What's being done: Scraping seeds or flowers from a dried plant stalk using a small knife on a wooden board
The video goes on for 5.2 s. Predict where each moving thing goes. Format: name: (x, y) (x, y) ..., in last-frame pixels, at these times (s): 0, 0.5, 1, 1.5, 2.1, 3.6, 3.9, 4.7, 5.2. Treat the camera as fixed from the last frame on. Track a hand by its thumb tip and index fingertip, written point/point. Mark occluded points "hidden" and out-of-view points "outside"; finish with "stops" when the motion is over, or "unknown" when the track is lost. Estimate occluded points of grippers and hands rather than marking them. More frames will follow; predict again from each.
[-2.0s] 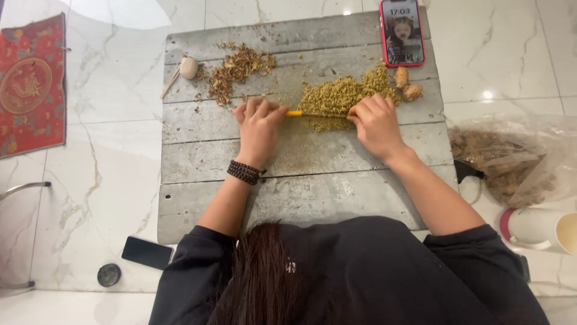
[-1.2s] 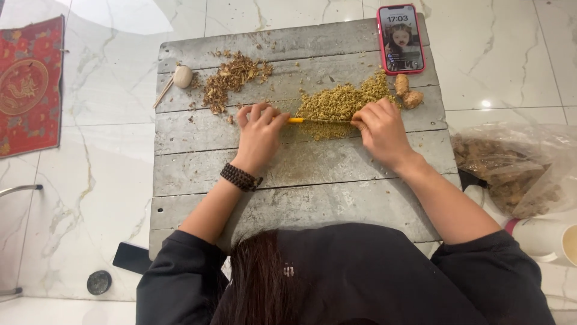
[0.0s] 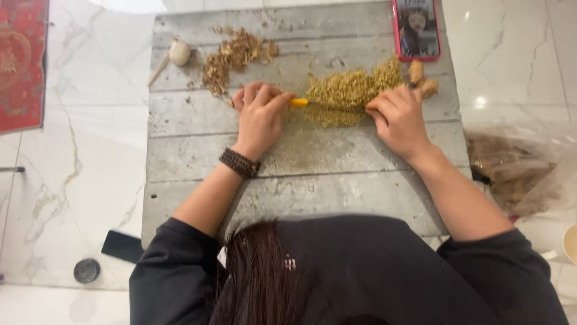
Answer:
left hand: (286, 99)/(293, 96) (284, 104)/(299, 97) (286, 97)/(302, 91) (289, 97)/(302, 92) (294, 96)/(304, 98) (294, 102)/(309, 101) (296, 105)/(308, 104) (297, 104)/(309, 102) (301, 104)/(310, 105)
right hand: (364, 107)/(370, 109) (360, 114)/(363, 104) (362, 112)/(371, 81) (368, 112)/(380, 68) (365, 110)/(372, 75) (366, 118)/(367, 84) stops

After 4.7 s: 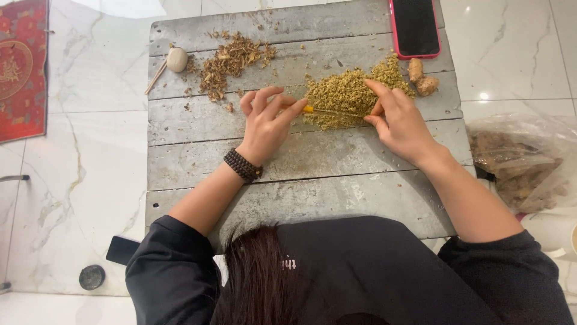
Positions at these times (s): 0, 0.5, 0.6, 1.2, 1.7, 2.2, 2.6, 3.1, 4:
small knife with yellow handle: (324, 111) (323, 111) (322, 110) (325, 109) (326, 113) (323, 112) (323, 110) (329, 133) (330, 112)
left hand: (295, 105)/(307, 103) (299, 105)/(309, 105) (295, 102)/(304, 99) (294, 105)/(299, 103) (300, 110)/(306, 103) (302, 108)/(304, 106) (299, 106)/(304, 101) (298, 136)/(301, 133) (299, 108)/(299, 107)
right hand: (366, 120)/(367, 84) (365, 117)/(365, 84) (365, 118)/(369, 82) (367, 117)/(364, 92) (363, 116)/(369, 114) (363, 118)/(370, 116) (364, 116)/(372, 115) (369, 125)/(378, 124) (369, 109)/(378, 110)

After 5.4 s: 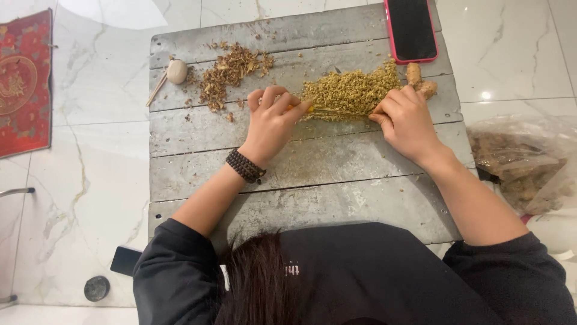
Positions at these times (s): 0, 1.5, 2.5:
left hand: (304, 105)/(308, 105) (306, 119)/(312, 116) (299, 108)/(309, 105)

